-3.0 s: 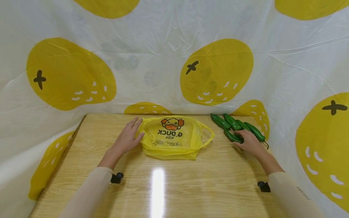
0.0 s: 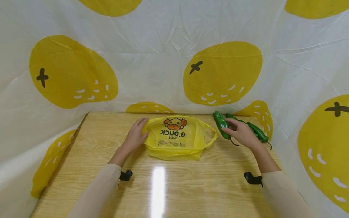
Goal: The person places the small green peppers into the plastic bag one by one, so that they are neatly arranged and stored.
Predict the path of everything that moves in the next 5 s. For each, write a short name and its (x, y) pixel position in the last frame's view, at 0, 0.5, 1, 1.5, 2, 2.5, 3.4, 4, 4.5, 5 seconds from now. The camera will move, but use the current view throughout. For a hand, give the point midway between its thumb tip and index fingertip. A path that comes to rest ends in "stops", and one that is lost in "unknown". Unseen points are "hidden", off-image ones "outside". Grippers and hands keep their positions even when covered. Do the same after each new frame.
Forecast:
small green pepper: (221, 125) (204, 125) (191, 128) (180, 128) (170, 130) (166, 132) (160, 135) stops
right hand: (227, 124) (209, 124) (194, 127) (182, 127) (172, 129) (167, 132) (165, 133) (163, 132) (166, 130) (171, 126)

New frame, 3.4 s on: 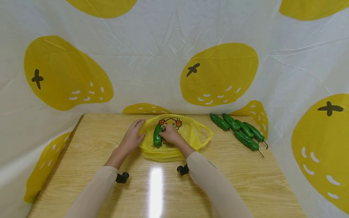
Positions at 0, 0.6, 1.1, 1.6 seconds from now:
right hand: (163, 133) (161, 132) (164, 131) (169, 127)

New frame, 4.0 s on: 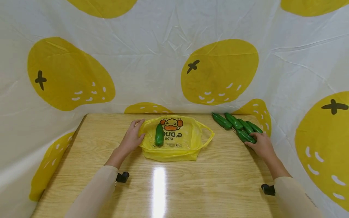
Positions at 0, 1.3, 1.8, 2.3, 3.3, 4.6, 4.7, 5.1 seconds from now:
small green pepper: (246, 137) (247, 132) (232, 127) (215, 125) (181, 131) (166, 134) stops
right hand: (252, 140) (252, 134) (237, 127) (220, 125) (185, 131) (171, 136) (171, 136) (170, 139)

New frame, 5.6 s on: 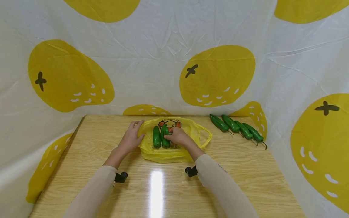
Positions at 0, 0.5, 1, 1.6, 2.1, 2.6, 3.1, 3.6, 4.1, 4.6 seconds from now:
small green pepper: (219, 123) (219, 123) (219, 123) (219, 123) (218, 122) (218, 122) (217, 124) (218, 122) (215, 121) (199, 124)
right hand: (170, 137) (177, 128) (205, 119) (226, 116) (224, 120) (222, 124) (223, 126) (224, 124) (221, 120) (204, 123)

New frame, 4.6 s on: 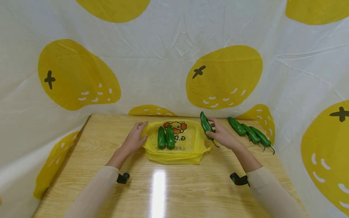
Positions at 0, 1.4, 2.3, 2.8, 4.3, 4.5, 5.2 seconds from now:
small green pepper: (207, 126) (181, 136) (179, 138) stops
right hand: (210, 125) (183, 136) (183, 136) (183, 136) (220, 121) (230, 118) (239, 123)

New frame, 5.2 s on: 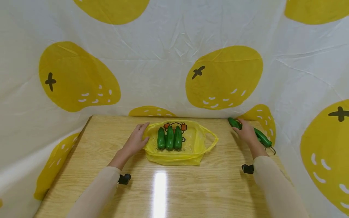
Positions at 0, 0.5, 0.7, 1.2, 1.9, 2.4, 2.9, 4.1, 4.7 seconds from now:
small green pepper: (236, 124) (234, 126) (233, 127) (234, 128) (236, 128) (223, 129) (204, 132) (187, 137) (186, 137)
right hand: (239, 123) (239, 127) (239, 128) (240, 128) (242, 127) (229, 129) (210, 132) (192, 135) (191, 137)

